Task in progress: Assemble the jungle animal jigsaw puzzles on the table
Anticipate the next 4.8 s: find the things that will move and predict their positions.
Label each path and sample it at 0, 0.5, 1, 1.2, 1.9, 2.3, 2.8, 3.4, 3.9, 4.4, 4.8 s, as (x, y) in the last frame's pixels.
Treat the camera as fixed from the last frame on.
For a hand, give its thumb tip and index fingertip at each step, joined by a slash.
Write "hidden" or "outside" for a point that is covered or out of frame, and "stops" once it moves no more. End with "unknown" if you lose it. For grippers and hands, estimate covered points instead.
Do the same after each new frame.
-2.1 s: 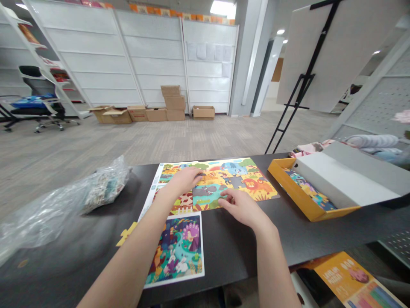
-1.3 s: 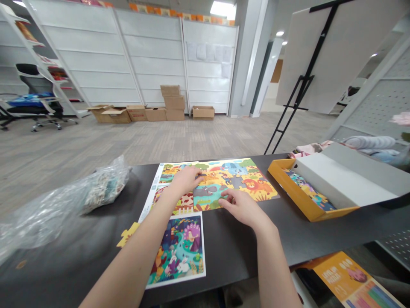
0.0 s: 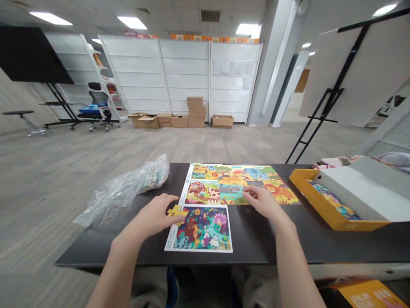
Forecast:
yellow jigsaw piece: (177, 213) (180, 211) (214, 198) (220, 198) (223, 192) (224, 193) (224, 193) (223, 194) (225, 193) (225, 189) (216, 189)
left hand: (182, 217)/(179, 202) (180, 218)/(182, 201) (213, 208)/(218, 180) (216, 208)/(223, 180) (215, 196)/(215, 183) (215, 197)/(216, 192) (215, 196)/(216, 192) (212, 196)/(215, 193) (215, 196)/(217, 192) (219, 192)/(216, 190) (211, 189)/(207, 189)
right hand: (244, 193)/(242, 195) (232, 197)/(231, 200) (223, 195)/(226, 206) (224, 196)/(231, 206) (229, 191)/(236, 201) (230, 190)/(237, 201) (229, 190)/(238, 201) (229, 191)/(236, 202) (231, 188)/(238, 199) (233, 187)/(233, 193) (223, 194)/(222, 187)

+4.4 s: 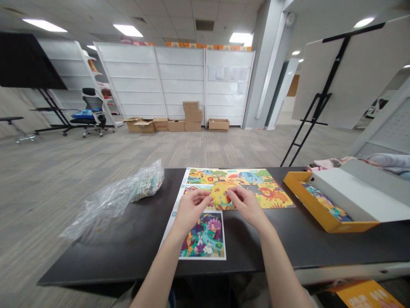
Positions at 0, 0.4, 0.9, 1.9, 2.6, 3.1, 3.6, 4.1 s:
yellow jigsaw piece: (220, 196) (209, 196) (213, 196) (227, 196) (255, 190) stops
left hand: (214, 198)/(211, 197) (206, 196)/(202, 195) (209, 197)/(205, 195) (215, 200)/(214, 195) (217, 199)/(219, 198) (217, 198)/(220, 197) (217, 198)/(219, 198) (208, 201)/(210, 199)
right hand: (228, 192)/(228, 199) (218, 200)/(217, 193) (227, 195)/(224, 194) (232, 201)/(225, 191) (258, 194)/(253, 190) (257, 194)/(251, 190) (257, 193)/(251, 191) (260, 191)/(255, 191)

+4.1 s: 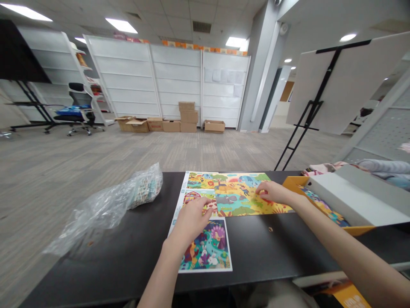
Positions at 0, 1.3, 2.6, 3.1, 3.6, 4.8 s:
three-picture reference sheet: (198, 216) (188, 217) stops
empty clear plastic bag: (91, 214) (91, 214) (98, 211) (115, 193) (178, 186) hidden
left hand: (212, 208)/(213, 205) (209, 233)/(195, 205) (104, 219)/(99, 209) (94, 197)/(96, 197) unknown
right hand: (262, 195)/(256, 196) (242, 200)/(244, 186) (207, 200)/(207, 205) (207, 199)/(206, 202) (214, 194)/(212, 191) (323, 215)/(327, 212)

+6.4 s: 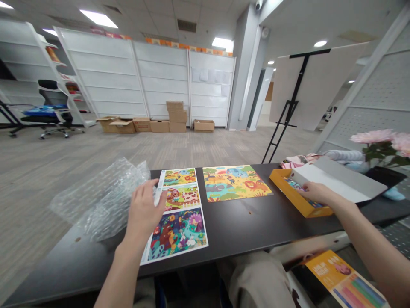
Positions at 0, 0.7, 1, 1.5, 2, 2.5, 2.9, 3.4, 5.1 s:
small bunch of dark puzzle pieces: hidden hidden hidden hidden hidden (300, 184) (304, 182) (255, 184) (230, 220)
left hand: (165, 191)/(159, 181) (199, 210)/(201, 206) (199, 208)/(200, 205) (199, 208)/(201, 205) (198, 210)/(199, 206) (198, 210)/(199, 206) (198, 211)/(199, 207) (203, 209)/(205, 203) (235, 228)/(235, 215)
right hand: (297, 191)/(305, 194) (296, 194)/(298, 192) (297, 192)/(304, 190) (298, 192)/(307, 193) (299, 193)/(307, 191) (297, 189)/(299, 186) (305, 179)/(310, 179) (253, 184)/(257, 180) (288, 178)/(289, 181)

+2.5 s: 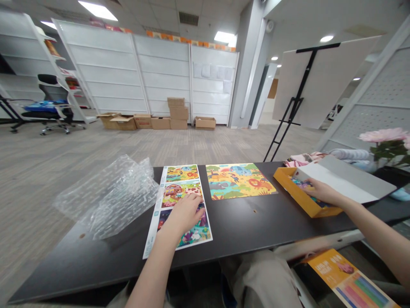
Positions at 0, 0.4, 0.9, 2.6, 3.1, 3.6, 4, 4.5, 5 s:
small bunch of dark puzzle pieces: (305, 183) (310, 181) (261, 182) (235, 219) stops
left hand: (202, 208)/(203, 204) (202, 209)/(203, 205) (208, 207)/(209, 201) (241, 227)/(241, 214) (237, 227)/(238, 216) stops
right hand: (302, 188)/(304, 185) (311, 178)/(316, 178) (259, 182)/(263, 179) (294, 177)/(295, 180) (305, 191)/(318, 197) unknown

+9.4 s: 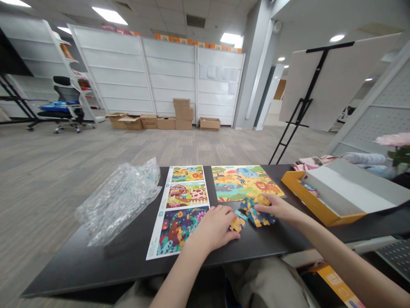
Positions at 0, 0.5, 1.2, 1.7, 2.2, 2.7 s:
right hand: (253, 206)/(260, 207) (258, 209)/(257, 201) (310, 177)/(308, 179) (301, 183)/(304, 183) unknown

